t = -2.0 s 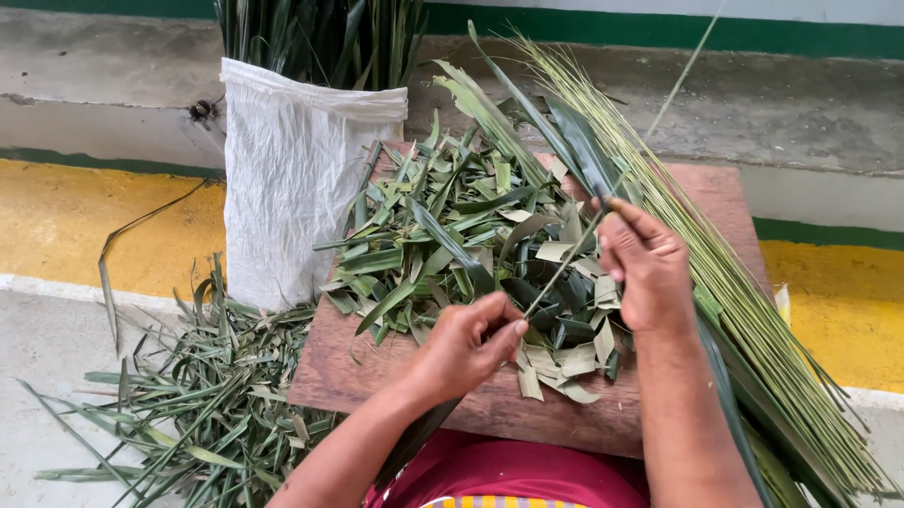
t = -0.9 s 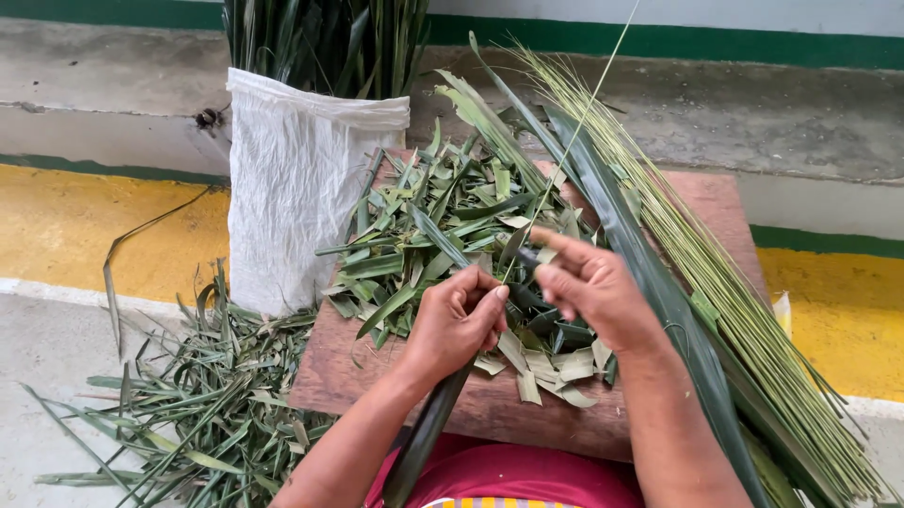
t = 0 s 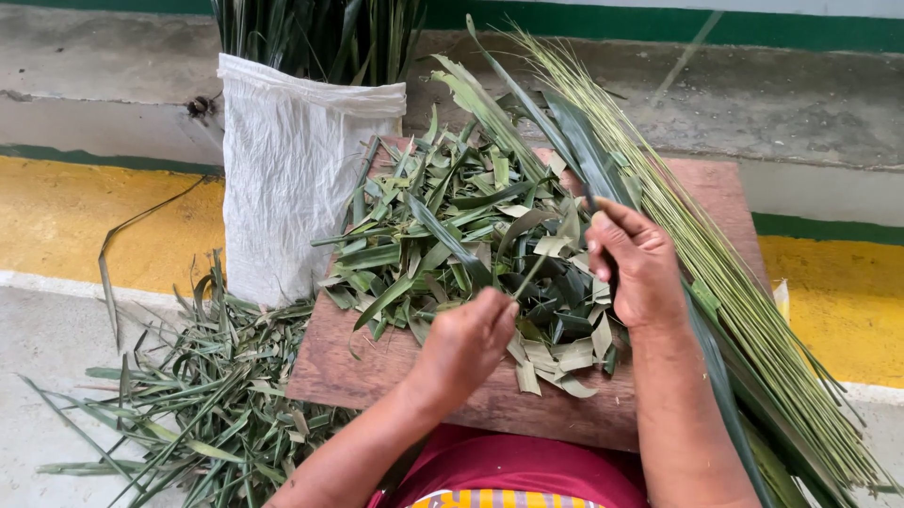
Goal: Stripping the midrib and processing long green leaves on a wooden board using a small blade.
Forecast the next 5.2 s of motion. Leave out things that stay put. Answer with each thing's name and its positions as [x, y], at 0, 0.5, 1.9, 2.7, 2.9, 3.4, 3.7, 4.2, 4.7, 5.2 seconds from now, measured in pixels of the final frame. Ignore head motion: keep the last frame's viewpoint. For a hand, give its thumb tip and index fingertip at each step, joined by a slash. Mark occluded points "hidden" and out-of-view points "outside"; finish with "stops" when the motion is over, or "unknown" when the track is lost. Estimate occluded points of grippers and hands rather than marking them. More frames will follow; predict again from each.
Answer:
long green leaf with exposed midrib: [521, 288] [521, 276] [523, 312] [519, 293] [504, 327] [507, 292] [516, 297] [509, 290] [511, 276] [510, 286]
small dark blade: [589, 206] [533, 244] [592, 205] [565, 219] [574, 214] [515, 266] [556, 224] [563, 222] [527, 239] [520, 250]
left hand: [516, 313]/[506, 314] [515, 293]/[513, 301] [515, 335]/[506, 332] [508, 305]/[517, 312] [508, 302]/[514, 318] [510, 289]/[502, 301] [513, 313]/[506, 322] [508, 300]/[496, 303] [508, 293]/[495, 298] [507, 302]/[497, 300]
right hand: [599, 220]/[591, 204] [551, 258]/[539, 244] [601, 222]/[590, 209] [579, 236]/[565, 223] [587, 231]/[570, 222] [534, 274]/[517, 253] [574, 243]/[562, 222] [578, 237]/[565, 212] [543, 254]/[530, 238] [536, 267]/[521, 252]

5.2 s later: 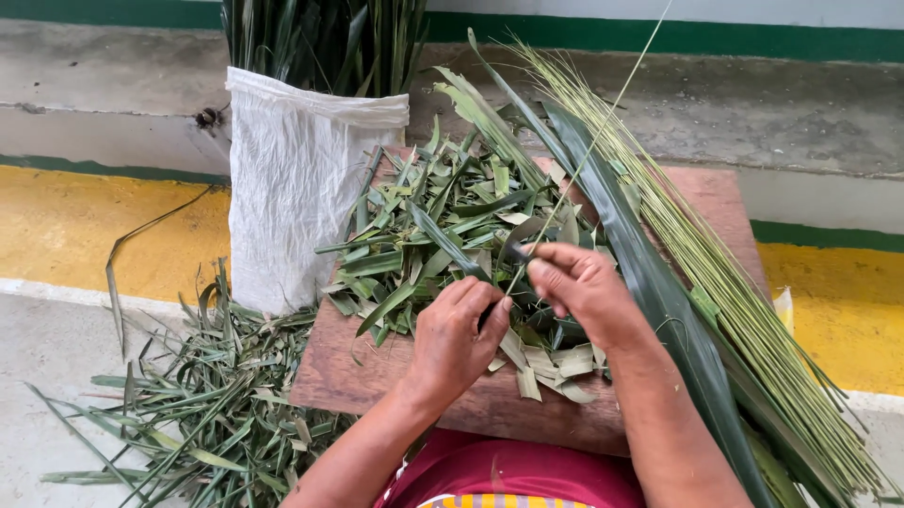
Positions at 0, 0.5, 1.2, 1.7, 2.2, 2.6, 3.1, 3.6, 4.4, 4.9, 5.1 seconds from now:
long green leaf with exposed midrib: [510, 288] [522, 285] [502, 290] [499, 293] [500, 287] [501, 283] [504, 281] [510, 249] [506, 250] [523, 277] [526, 270]
small dark blade: [520, 253] [531, 249] [549, 243] [529, 248] [516, 257] [511, 263] [547, 246] [561, 236] [536, 253] [589, 212] [583, 231]
left hand: [507, 305]/[497, 303] [519, 297]/[517, 304] [511, 299]/[499, 292] [506, 303]/[512, 293] [512, 300]/[509, 294] [508, 296]/[504, 288] [514, 293]/[515, 286] [518, 258]/[524, 244] [520, 263]/[525, 259] [540, 290]/[540, 285] [540, 287]/[545, 275]
right hand: [536, 269]/[520, 255] [536, 263]/[529, 253] [569, 239]/[542, 227] [544, 265]/[533, 238] [535, 272]/[522, 248] [529, 278]/[516, 250] [557, 257]/[539, 237] [587, 236]/[565, 225] [550, 269]/[532, 272] [586, 234]/[603, 187] [557, 253]/[550, 242]

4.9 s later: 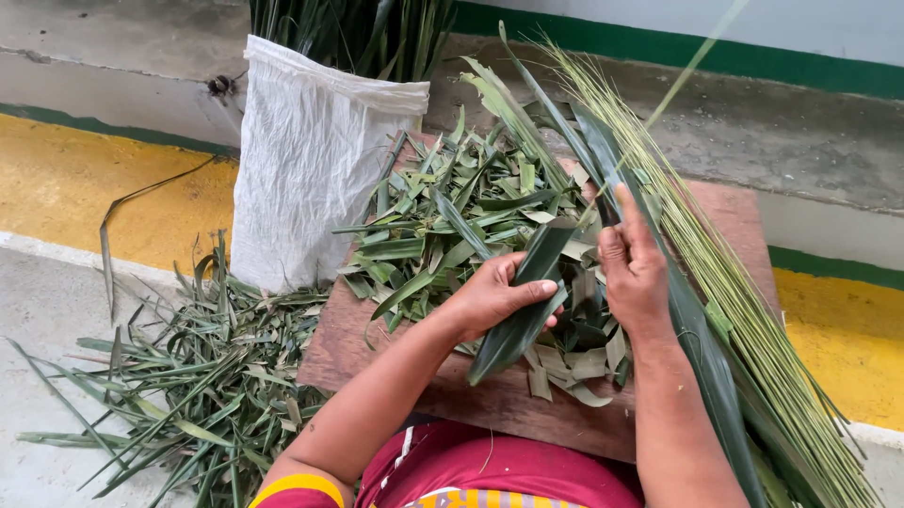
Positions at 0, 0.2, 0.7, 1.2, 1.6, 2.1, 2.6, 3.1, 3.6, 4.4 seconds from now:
long green leaf with exposed midrib: [535, 271] [539, 265] [522, 227] [529, 234] [545, 249] [555, 238] [562, 253] [554, 232] [556, 247] [557, 265]
small dark blade: [607, 212] [598, 231] [574, 231] [549, 258] [579, 226] [618, 228] [638, 234] [580, 239] [572, 242] [604, 223]
left hand: [552, 286]/[551, 281] [553, 282]/[557, 272] [527, 253]/[533, 251] [532, 260]/[538, 258] [541, 278]/[545, 277] [519, 276]/[546, 218] [551, 289]/[514, 200] [527, 260]/[514, 248] [526, 278]/[522, 281] [539, 288]/[527, 296]
right hand: [602, 233]/[623, 189] [571, 250]/[564, 239] [589, 243]/[572, 222] [561, 266]/[544, 269] [573, 238]/[581, 207] [613, 247]/[578, 217] [587, 241]/[585, 238] [582, 247]/[562, 222] [581, 263]/[566, 230] [593, 237]/[612, 194]

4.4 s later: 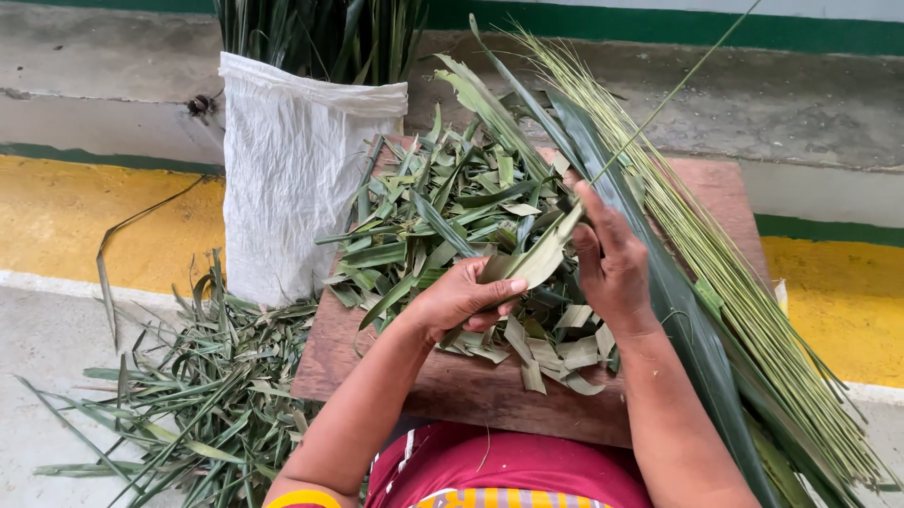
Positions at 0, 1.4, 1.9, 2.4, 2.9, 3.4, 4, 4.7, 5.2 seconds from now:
long green leaf with exposed midrib: [540, 260] [516, 273] [505, 242] [514, 263] [511, 268] [520, 284] [508, 284] [527, 283] [513, 267]
small dark blade: [581, 214] [596, 198] [580, 212] [555, 229] [529, 246] [563, 221] [552, 226] [541, 231] [529, 239]
left hand: [523, 284]/[513, 293] [514, 272]/[521, 290] [503, 247]/[513, 260] [508, 261]/[514, 281] [509, 263]/[517, 285] [518, 284]/[521, 306] [512, 288]/[515, 298] [522, 305]/[515, 260] [520, 281]/[510, 258]
right hand: [572, 229]/[585, 184] [594, 215]/[595, 183] [573, 222]/[580, 221] [544, 255]/[512, 233] [538, 261]/[522, 232] [564, 237]/[562, 209] [589, 238]/[575, 196] [551, 241]/[542, 241] [542, 255]/[529, 234]

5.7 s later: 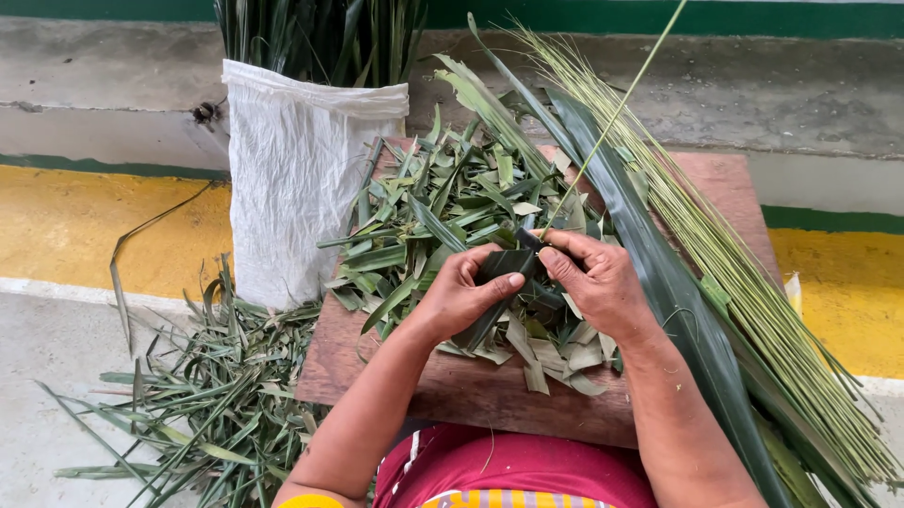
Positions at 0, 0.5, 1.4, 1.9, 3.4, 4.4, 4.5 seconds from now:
long green leaf with exposed midrib: [510, 267] [517, 278] [510, 279] [505, 269] [509, 248] [499, 226] [497, 227]
small dark blade: [530, 240] [584, 202] [557, 215] [526, 251] [541, 235] [523, 260] [521, 258]
left hand: [521, 282]/[520, 273] [526, 296]/[521, 290] [516, 284]/[523, 279] [509, 275]/[516, 270] [517, 279]/[520, 252] [501, 249]/[498, 244] [501, 252]/[502, 242]
right hand: [544, 256]/[534, 237] [594, 222]/[591, 202] [571, 236]/[562, 216] [539, 268]/[527, 233] [539, 245]/[543, 245] [536, 258]/[518, 257] [535, 266]/[512, 243]

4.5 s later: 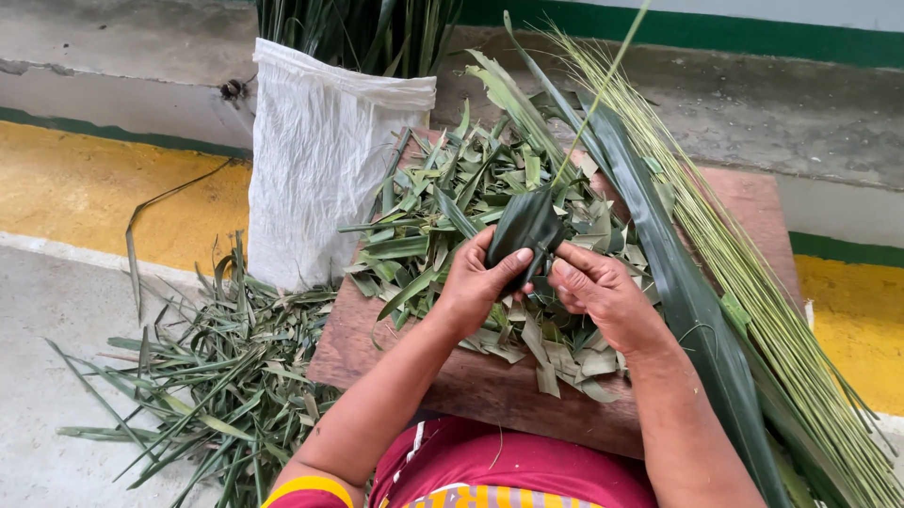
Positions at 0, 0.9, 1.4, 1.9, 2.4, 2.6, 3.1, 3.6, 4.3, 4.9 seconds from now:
long green leaf with exposed midrib: [525, 227] [535, 245] [524, 228] [526, 221] [535, 228] [537, 233] [538, 232] [567, 254] [545, 233] [549, 261]
small dark blade: [547, 260] [636, 216] [547, 254] [544, 263] [542, 265] [570, 260] [615, 212] [622, 231] [596, 236] [573, 242]
left hand: [527, 252]/[528, 242] [540, 270]/[544, 254] [530, 259]/[531, 233] [531, 258]/[532, 243] [531, 270]/[539, 259] [533, 271]/[539, 259] [537, 274]/[537, 240] [555, 290]/[538, 215] [528, 257]/[531, 251] [533, 278]/[540, 287]
right hand: [561, 269]/[537, 244] [619, 225]/[646, 176] [561, 266]/[542, 239] [562, 271]/[547, 226] [565, 280]/[556, 231] [563, 271]/[564, 222] [617, 229]/[611, 191] [587, 239]/[579, 233] [577, 265]/[545, 233] [570, 255]/[590, 206]

